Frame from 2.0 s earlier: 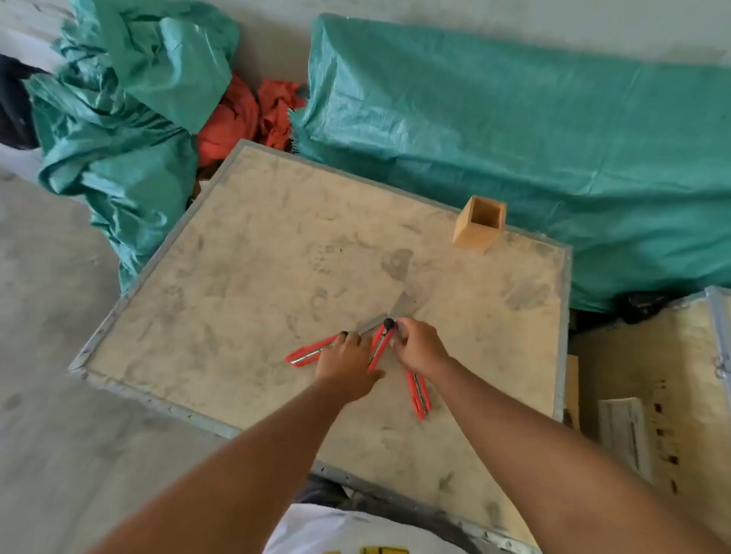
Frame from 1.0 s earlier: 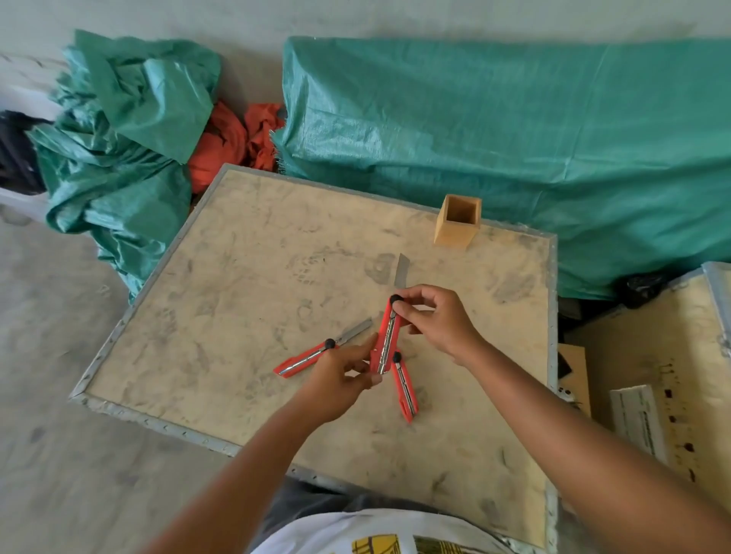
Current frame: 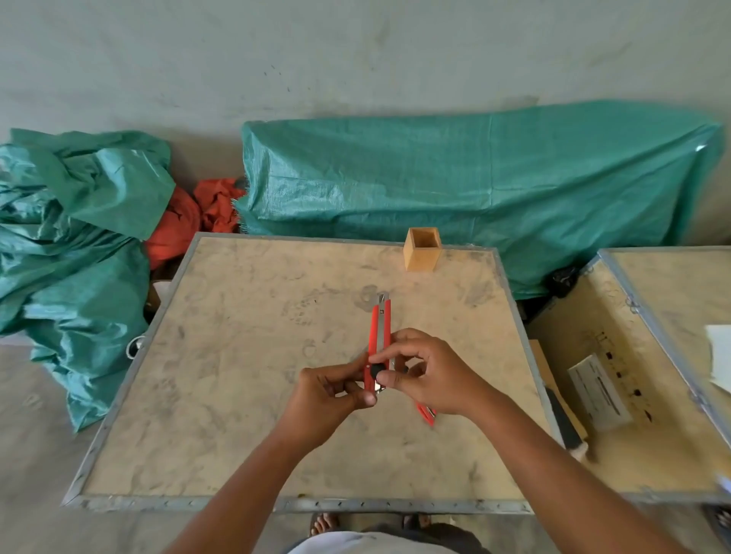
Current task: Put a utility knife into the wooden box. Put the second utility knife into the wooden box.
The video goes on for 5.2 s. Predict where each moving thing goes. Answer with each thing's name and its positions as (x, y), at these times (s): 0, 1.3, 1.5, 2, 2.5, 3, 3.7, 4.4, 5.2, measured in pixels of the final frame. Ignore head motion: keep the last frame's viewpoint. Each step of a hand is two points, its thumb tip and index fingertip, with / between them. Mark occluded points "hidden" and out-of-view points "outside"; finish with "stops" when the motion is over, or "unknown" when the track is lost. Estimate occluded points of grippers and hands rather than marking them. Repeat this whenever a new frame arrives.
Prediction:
red utility knife: (378, 338) (438, 218) (434, 225) (429, 238) stops
red utility knife: (322, 399) (322, 399) (322, 399) (322, 399) (322, 399) (331, 392) (351, 347) (389, 320) (417, 294)
left hand: (375, 399)/(375, 355) (428, 246)/(407, 212) (426, 248)/(408, 220) (424, 244)/(416, 224) (375, 293)/(365, 281) (322, 413)/(316, 391) (327, 381)/(331, 347) (384, 362)/(380, 331) (420, 343)/(413, 308)
right hand: (377, 376)/(371, 358) (442, 221)/(439, 213) (439, 227)/(434, 220) (440, 237)/(435, 226) (398, 302)/(393, 294) (341, 389)/(342, 372) (359, 324)/(358, 313) (392, 343)/(380, 327) (421, 321)/(418, 307)

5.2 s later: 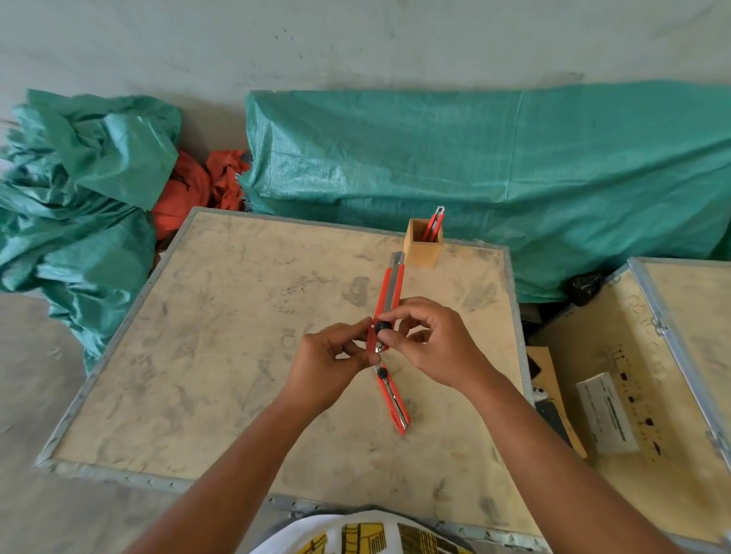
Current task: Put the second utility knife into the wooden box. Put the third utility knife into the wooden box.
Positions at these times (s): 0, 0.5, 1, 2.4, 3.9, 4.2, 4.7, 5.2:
red utility knife: (387, 300) (409, 277) (444, 210) (423, 224) stops
red utility knife: (392, 396) (392, 396) (392, 396) (392, 396) (387, 354) (355, 327) (331, 300) (342, 295)
left hand: (377, 359)/(374, 319) (395, 322)/(400, 286) (431, 247)/(428, 217) (385, 339)/(371, 315) (383, 389)/(383, 357) (338, 363)/(344, 338) (304, 348)/(315, 317) (321, 346)/(328, 311)
right hand: (382, 334)/(381, 317) (416, 278)/(414, 265) (448, 211)/(446, 202) (411, 319)/(406, 309) (395, 334)/(389, 322) (357, 340)/(351, 326) (317, 330)/(316, 316) (327, 325)/(334, 312)

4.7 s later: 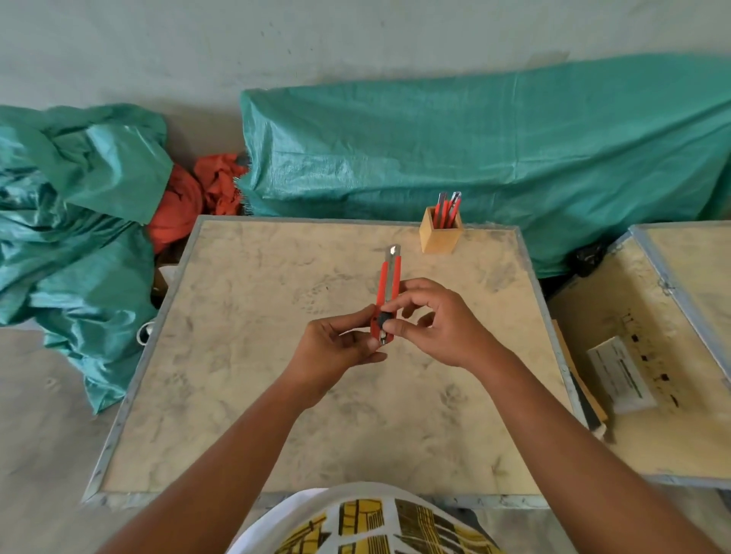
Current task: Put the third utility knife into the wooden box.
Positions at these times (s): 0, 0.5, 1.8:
red utility knife: (387, 294) (401, 288) (466, 189)
left hand: (376, 343)/(379, 311) (394, 339)/(393, 304) (456, 222)/(458, 202)
right hand: (385, 324)/(381, 310) (396, 317)/(401, 304) (467, 204)/(467, 190)

